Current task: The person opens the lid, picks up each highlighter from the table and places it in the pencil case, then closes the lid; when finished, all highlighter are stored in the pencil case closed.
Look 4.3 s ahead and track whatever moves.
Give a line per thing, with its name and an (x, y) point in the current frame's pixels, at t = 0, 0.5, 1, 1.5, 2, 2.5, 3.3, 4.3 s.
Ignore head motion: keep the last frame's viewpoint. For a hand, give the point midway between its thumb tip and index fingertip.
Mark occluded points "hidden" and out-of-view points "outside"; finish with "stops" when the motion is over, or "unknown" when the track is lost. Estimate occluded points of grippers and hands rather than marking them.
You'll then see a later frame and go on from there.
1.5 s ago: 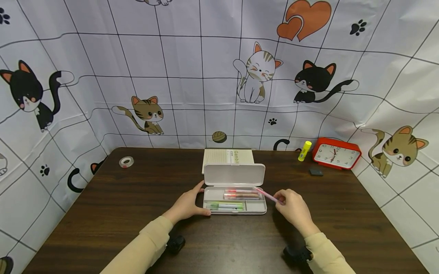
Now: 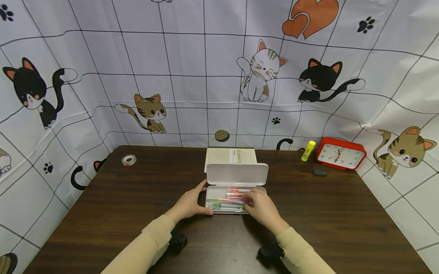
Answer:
right hand: (241, 203) (233, 202) (233, 202) (240, 198) (256, 193) (265, 188) (262, 186) (267, 181)

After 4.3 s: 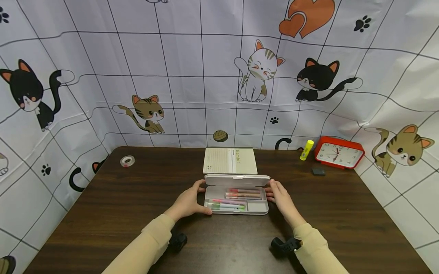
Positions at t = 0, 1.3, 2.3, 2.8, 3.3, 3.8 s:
right hand: (266, 181) (263, 194) (260, 197) stops

